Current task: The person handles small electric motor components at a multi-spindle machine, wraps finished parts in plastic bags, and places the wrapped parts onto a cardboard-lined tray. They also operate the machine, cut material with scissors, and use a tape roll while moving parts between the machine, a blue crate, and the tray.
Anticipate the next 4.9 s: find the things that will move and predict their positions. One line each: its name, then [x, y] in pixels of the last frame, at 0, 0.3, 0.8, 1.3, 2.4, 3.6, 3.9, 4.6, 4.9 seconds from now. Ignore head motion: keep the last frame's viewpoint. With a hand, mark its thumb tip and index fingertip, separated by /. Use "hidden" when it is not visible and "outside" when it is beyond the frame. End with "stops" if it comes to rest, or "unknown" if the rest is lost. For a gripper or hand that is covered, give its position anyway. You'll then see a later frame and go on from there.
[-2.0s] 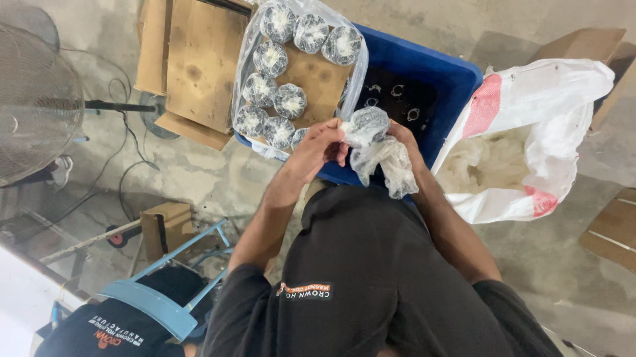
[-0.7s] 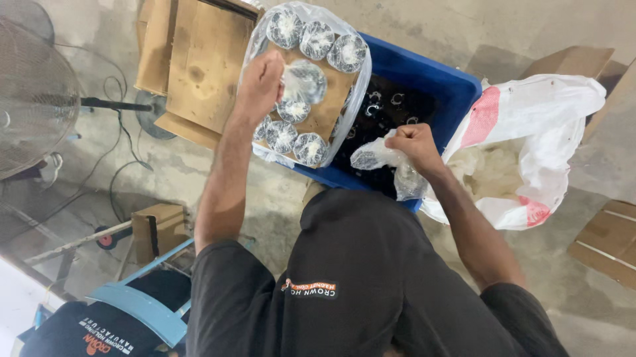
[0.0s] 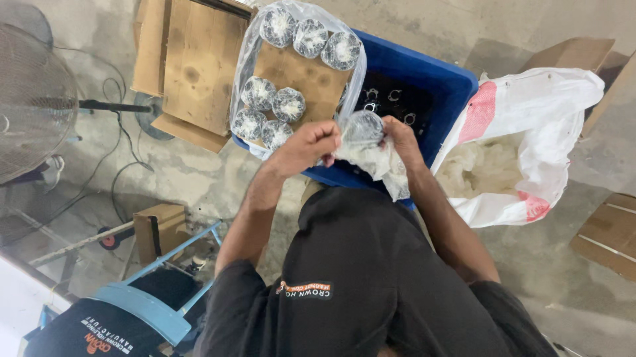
bunch of clear plastic bags: [383, 165] [384, 177] [395, 142] [460, 162] hidden hidden hidden hidden hidden
black stator core: hidden hidden hidden hidden hidden hidden [411, 114] [353, 318] [300, 306]
left hand: [338, 142]/[333, 149] [346, 161]/[341, 145] [381, 150]/[391, 142] [386, 179]/[391, 177] [367, 155]/[377, 136] [393, 160]/[397, 152] [376, 135]/[378, 129] [361, 143]/[366, 139] [366, 154]/[366, 141]
right hand: [384, 124]/[377, 128] [375, 155]/[376, 154] [408, 103]/[406, 108] [452, 174]/[480, 163] [397, 156]/[395, 141] [398, 124]/[409, 120] [416, 106]/[427, 98] [356, 320]/[350, 323] [297, 301]/[290, 303]

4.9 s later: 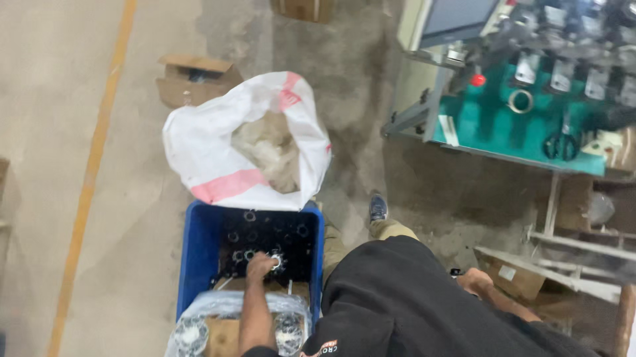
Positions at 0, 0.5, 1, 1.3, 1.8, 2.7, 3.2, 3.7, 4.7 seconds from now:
black stator core: hidden hidden hidden hidden [599, 110] outside outside stops
black stator core: [457, 275] [498, 250] [541, 139] [546, 131] [556, 140] [542, 132] [542, 132] [567, 131] outside
black stator core: [275, 262] [307, 198] [494, 134] [510, 125] [505, 129] stops
left hand: [281, 260]/[272, 261] [297, 196]/[303, 183] [502, 130]/[487, 131] [509, 128]/[505, 118] [546, 126]/[538, 139] [634, 110]/outside [633, 123]/[622, 135] [548, 150]/[568, 131] [565, 125]/[553, 114]
right hand: [453, 280]/[458, 285] [492, 243]/[494, 253] [542, 133]/[538, 139] [552, 130]/[548, 129] [562, 142]/[550, 141] [624, 146]/[617, 145] [627, 147]/[619, 146] [557, 152]/[547, 150] [603, 147]/[591, 144]

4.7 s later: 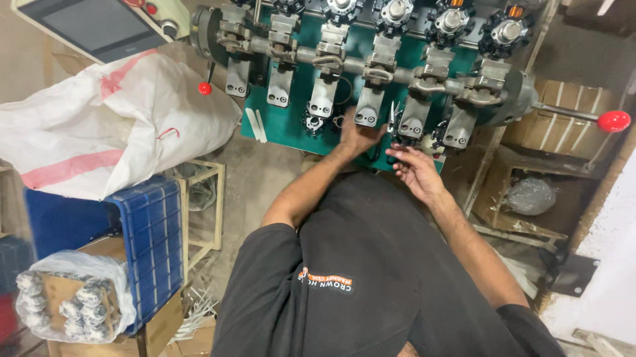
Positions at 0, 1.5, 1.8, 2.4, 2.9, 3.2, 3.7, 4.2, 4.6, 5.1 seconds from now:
black stator core: [314, 123] [314, 123] [309, 115] [322, 112] stops
black stator core: hidden hidden hidden hidden hidden hidden [330, 139] [283, 102] stops
left hand: [383, 120]/[379, 104] [379, 124]/[389, 123] [321, 136]/[323, 110] [307, 85]/[336, 90] [328, 87]/[348, 99] [359, 120]/[364, 117] [329, 117]/[352, 133] [275, 82]/[306, 89] [284, 78]/[312, 92] [325, 112]/[325, 105]
right hand: [401, 155]/[396, 148] [368, 150]/[363, 144] [356, 152]/[351, 152] [326, 121]/[324, 121] [334, 153]/[331, 147] [359, 178]/[355, 174] [340, 144]/[338, 145] [293, 114]/[293, 114] [291, 126]/[288, 121] [332, 147]/[330, 148]

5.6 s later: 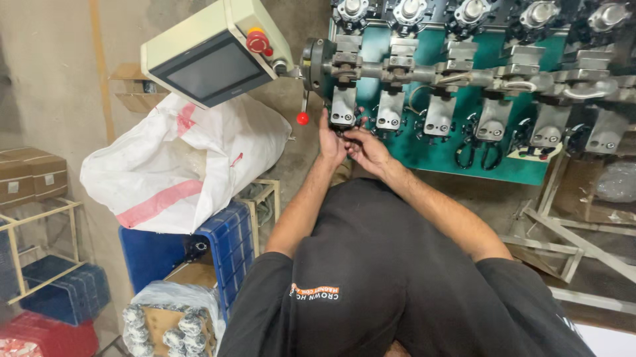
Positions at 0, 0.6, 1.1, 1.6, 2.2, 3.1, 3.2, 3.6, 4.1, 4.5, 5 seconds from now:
thin masking tape roll: hidden hidden hidden hidden hidden hidden hidden hidden [364, 158] [376, 182] [368, 183]
short lever with red knob: [303, 118] [303, 118] [306, 116] [306, 100] [315, 109] [302, 113] [302, 114] [304, 121] stops
left hand: [327, 104]/[360, 103] [337, 90]/[367, 98] [289, 80]/[303, 80] [288, 90]/[293, 89] [291, 91]/[296, 85] [279, 92]/[291, 88] [278, 93]/[295, 85] [346, 124]/[362, 132] [359, 145]/[366, 142] [385, 173]/[380, 174] [375, 133]/[375, 118]
right hand: [346, 130]/[347, 130] [345, 129]/[339, 128] outside outside outside [476, 143]/[474, 138] [443, 145]/[453, 144] [385, 146]/[387, 139] [361, 171]/[364, 164] [374, 182]/[382, 175] [375, 163]/[375, 164]

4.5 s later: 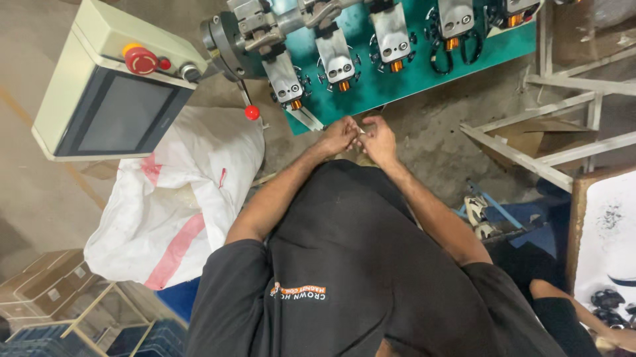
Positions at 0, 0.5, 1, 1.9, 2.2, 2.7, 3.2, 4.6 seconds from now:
left hand: [364, 118]/[359, 121] [333, 81]/[325, 66] [300, 74]/[305, 66] [360, 94]/[359, 94] [392, 76]/[390, 76] [517, 75]/[517, 71] [589, 61]/[587, 54] [491, 86]/[534, 22]
right hand: [357, 132]/[362, 121] [349, 112]/[349, 113] [354, 137]/[353, 132] [430, 151]/[428, 151] [626, 143]/[622, 136] unknown

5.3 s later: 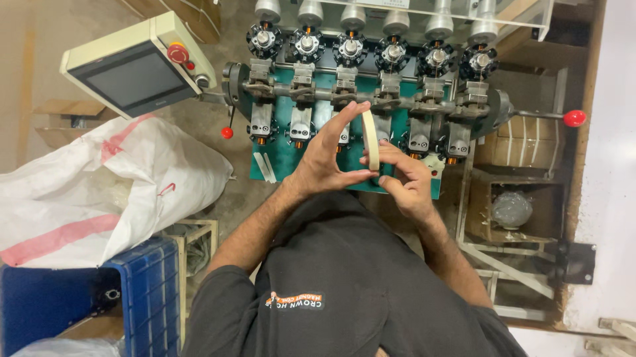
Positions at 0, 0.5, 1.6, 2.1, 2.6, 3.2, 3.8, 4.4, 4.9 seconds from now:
thick masking tape roll: [371, 141] [379, 140] [335, 137] [338, 141] [306, 170] [290, 210] [289, 210] [283, 207] [285, 204]
left hand: [371, 174]/[352, 106] [378, 166]/[368, 141] [324, 164]/[321, 152] [321, 163]/[319, 151] [300, 174]/[290, 167] [290, 168]/[288, 156] [288, 148]/[283, 146] [283, 153]/[283, 151] [286, 191]/[278, 190]
right hand: [383, 179]/[372, 161] [380, 173]/[378, 151] [333, 167]/[333, 149] [330, 171]/[329, 152] [303, 187]/[306, 166] [289, 188]/[292, 189] [294, 190]/[293, 190] [284, 188]/[284, 189] [289, 195]/[284, 189]

